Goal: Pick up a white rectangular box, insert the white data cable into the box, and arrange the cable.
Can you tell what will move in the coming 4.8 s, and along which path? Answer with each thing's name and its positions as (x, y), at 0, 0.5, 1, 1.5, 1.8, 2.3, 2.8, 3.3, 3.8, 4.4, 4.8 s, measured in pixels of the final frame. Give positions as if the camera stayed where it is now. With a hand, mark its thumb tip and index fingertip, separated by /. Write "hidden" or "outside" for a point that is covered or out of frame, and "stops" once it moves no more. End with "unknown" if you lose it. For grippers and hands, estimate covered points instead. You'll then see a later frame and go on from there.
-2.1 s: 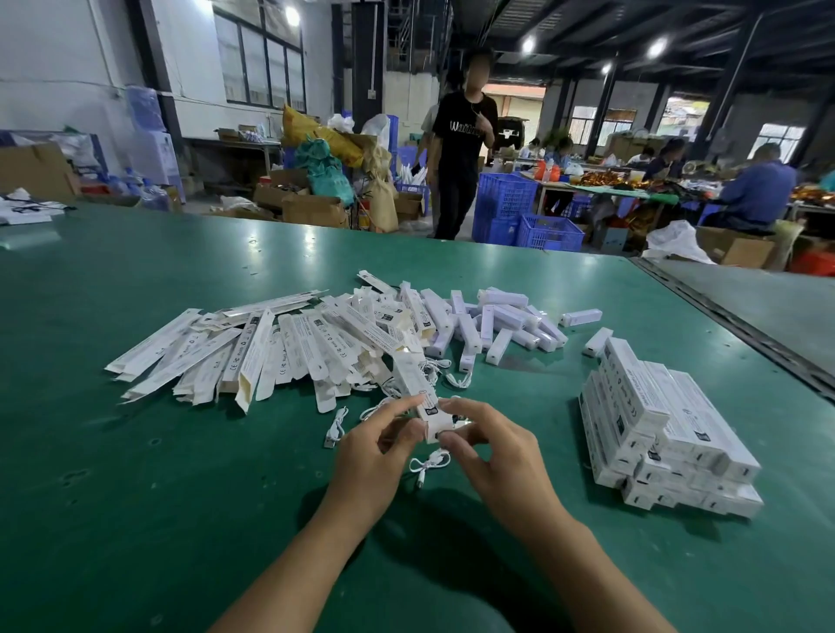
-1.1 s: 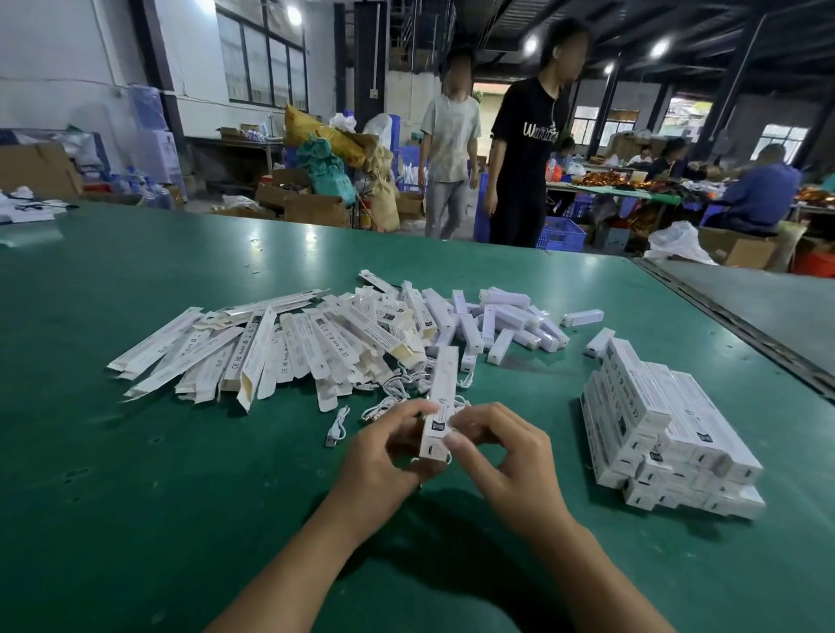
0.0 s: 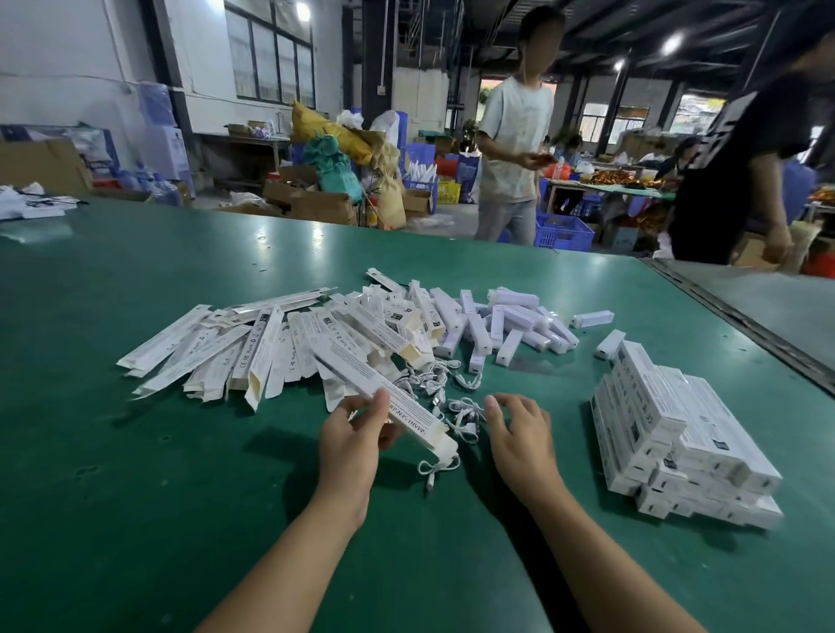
long white printed box: (381, 394) (377, 395) (371, 390) (365, 396) (365, 393) (362, 393) (366, 396) (372, 399) (372, 399) (391, 407) (374, 400)
white plastic light bar: (480, 333) (480, 333) (480, 339) (502, 374) (513, 390) (499, 406) (493, 411) (489, 411) (476, 414) hidden hidden
left hand: (383, 391)/(380, 408) (380, 391)/(379, 402) (373, 390)/(372, 401) (365, 394)/(366, 407) (364, 391)/(366, 402) (379, 393)/(371, 404) (387, 397)/(379, 401) (398, 405)/(392, 404) (400, 406)/(397, 405) (420, 415)/(421, 407) (394, 401)/(390, 404)
right hand: (490, 400)/(486, 402) (467, 369)/(472, 360) (480, 373)/(488, 372) (485, 407)/(498, 388) (509, 414)/(515, 399) (523, 411)/(528, 414) (508, 415)/(523, 419) (511, 412)/(523, 402) (491, 420)/(508, 411) (451, 433)/(438, 433) (438, 450)/(454, 448)

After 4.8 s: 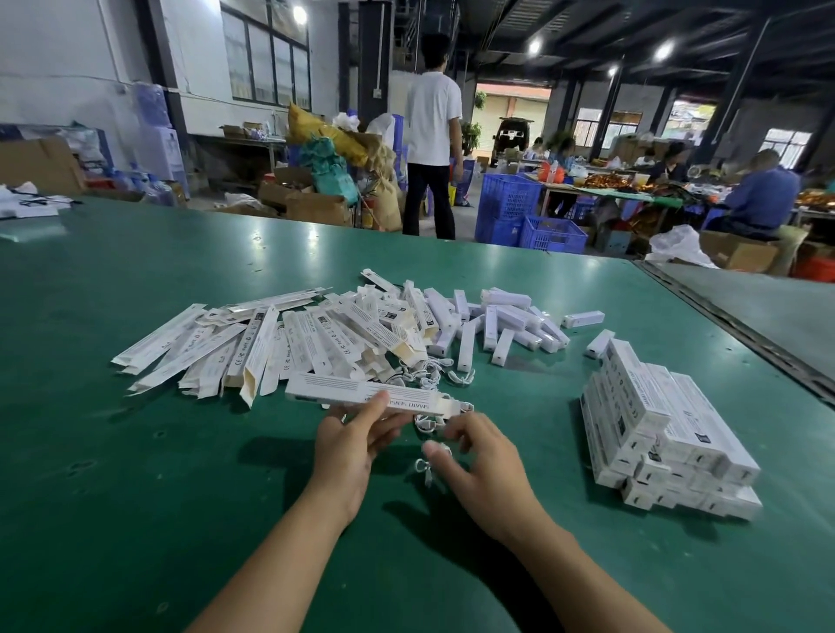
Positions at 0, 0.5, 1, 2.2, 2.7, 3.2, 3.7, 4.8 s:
long white printed box: (367, 394) (365, 395) (364, 396) (385, 401) (384, 397) (405, 398) (418, 403) (412, 398)
coiled white data cable: (428, 465) (440, 459) (448, 470) (462, 430) (457, 430) hidden hidden hidden
left hand: (386, 396)/(382, 399) (388, 395)/(382, 403) (387, 397)/(377, 403) (409, 409)/(406, 401) (402, 406)/(402, 403) (417, 414)/(392, 394) (443, 433)/(434, 398) (432, 431)/(425, 397)
right hand: (428, 443)/(444, 441) (425, 485)/(430, 480) (431, 491)/(440, 449) (457, 441)/(463, 402) (453, 446)/(454, 427) (448, 446)/(460, 450) (445, 443)/(461, 453) (438, 452)/(436, 435)

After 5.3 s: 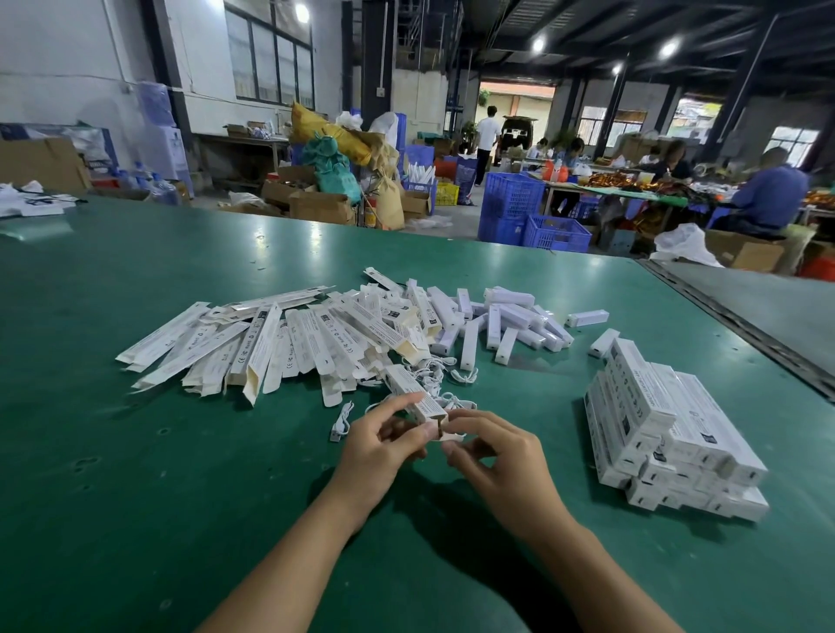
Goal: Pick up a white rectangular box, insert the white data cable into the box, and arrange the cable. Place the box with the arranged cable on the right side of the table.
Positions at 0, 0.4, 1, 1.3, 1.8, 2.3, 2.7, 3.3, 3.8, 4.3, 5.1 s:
long white printed box: (415, 395) (415, 395) (415, 396) (415, 395) (415, 395) (417, 400) (421, 402) (416, 400) (418, 402) (418, 402) (536, 332)
left hand: (433, 426)/(429, 394) (436, 426)/(431, 397) (434, 426)/(433, 397) (434, 426)/(433, 399) (438, 431)/(435, 403) (440, 430)/(441, 398) (436, 429)/(443, 400) (435, 426)/(432, 406) (421, 416)/(438, 403) (449, 432)/(447, 414) (398, 401)/(399, 394)
right hand: (443, 446)/(440, 432) (446, 444)/(449, 430) (448, 445)/(450, 430) (449, 446)/(443, 423) (445, 443)/(450, 424) (444, 442)/(449, 432) (449, 439)/(447, 430) (436, 446)/(432, 428) (445, 434)/(445, 422) (442, 440)/(446, 432) (542, 380)/(556, 369)

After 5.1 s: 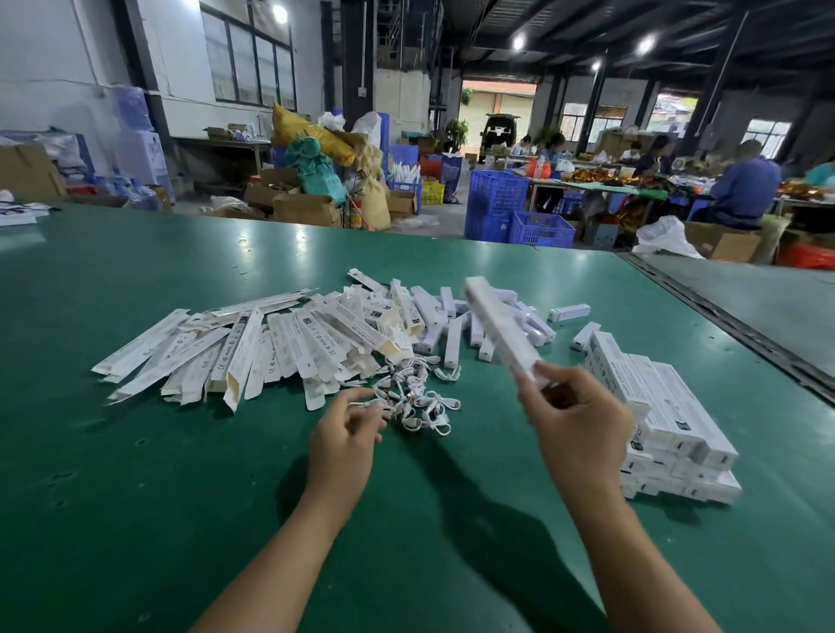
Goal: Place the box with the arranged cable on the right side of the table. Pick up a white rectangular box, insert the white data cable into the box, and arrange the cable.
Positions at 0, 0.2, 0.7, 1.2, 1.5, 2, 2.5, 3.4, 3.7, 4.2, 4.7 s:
long white printed box: (502, 329) (609, 325) (648, 369) stops
long white printed box: hidden hidden hidden hidden hidden (326, 364) (440, 386) (387, 426) (372, 430) (411, 375) (407, 389)
left hand: (379, 402)/(380, 395) (379, 411)/(377, 400) (375, 413)/(376, 405) (358, 407)/(358, 392) (364, 385)/(342, 351) (374, 398)/(355, 359) (470, 468)/(483, 436) (367, 386)/(376, 383) (348, 392)/(365, 395) (420, 417)/(389, 368) (430, 426)/(414, 379)
right hand: (519, 376)/(533, 364) (612, 360)/(627, 351) (659, 383)/(659, 385) (602, 372)/(623, 362) (562, 387)/(569, 377) (461, 425)/(463, 415) (471, 391)/(443, 406) (427, 440)/(416, 424) (412, 450)/(394, 432) (430, 427)/(435, 403) (441, 435)/(422, 404)

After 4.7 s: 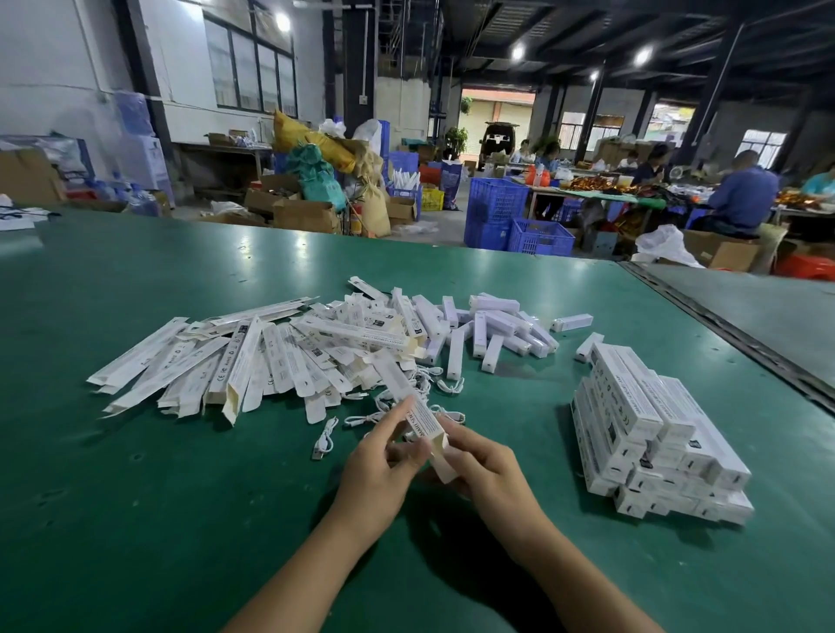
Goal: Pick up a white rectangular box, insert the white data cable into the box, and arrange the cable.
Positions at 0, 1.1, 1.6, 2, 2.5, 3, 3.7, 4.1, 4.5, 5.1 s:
long white printed box: (411, 405) (395, 403) (404, 408) (410, 411) (401, 409) (412, 416) (418, 446) (402, 417) (366, 412) (361, 402)
left hand: (436, 446)/(418, 394) (434, 441)/(421, 391) (432, 438)/(426, 401) (433, 438)/(440, 413) (422, 434)/(432, 411) (429, 447)/(440, 437) (395, 446)/(424, 410) (437, 461)/(432, 436) (376, 411)/(383, 417) (369, 393)/(378, 408)
right hand: (446, 452)/(426, 420) (439, 500)/(421, 447) (432, 459)/(433, 445) (437, 451)/(445, 444) (440, 453)/(439, 445) (438, 463)/(451, 447) (442, 467)/(432, 439) (420, 473)/(416, 456) (457, 417)/(464, 413) (431, 367)/(439, 362)

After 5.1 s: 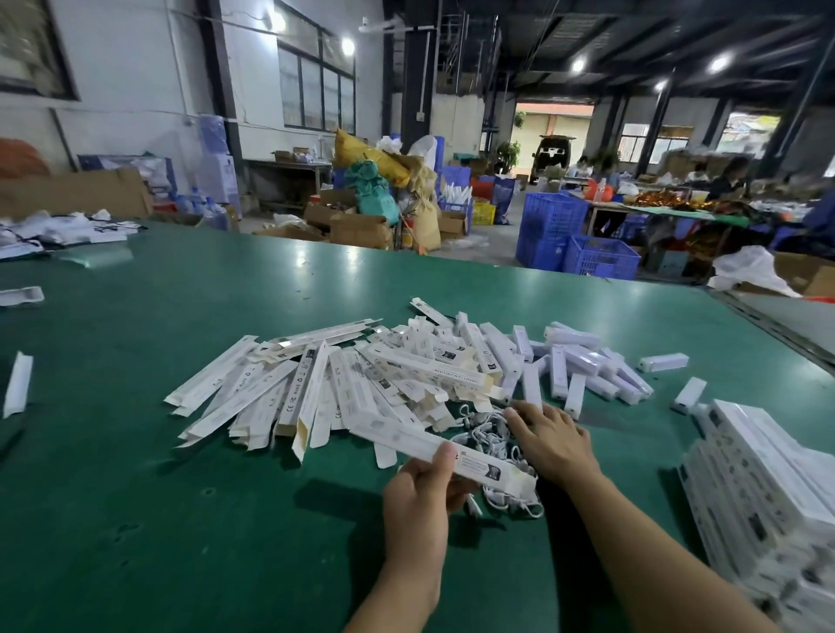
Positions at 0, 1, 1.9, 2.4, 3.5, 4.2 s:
long white printed box: (441, 454) (391, 459) (395, 458) (404, 455) (444, 469) (469, 485)
white plastic light bar: (532, 388) (540, 485) (549, 495) (540, 540) (546, 518) hidden
left hand: (452, 446)/(458, 461) (417, 448)/(422, 458) (420, 449)/(440, 464) (418, 450)/(408, 466) (467, 467)/(456, 459) (505, 501)/(500, 486)
right hand: (508, 410)/(514, 402) (556, 522)/(563, 476) (561, 523)/(560, 488) (573, 546)/(553, 513) (534, 518)/(550, 477) (560, 494)/(535, 484)

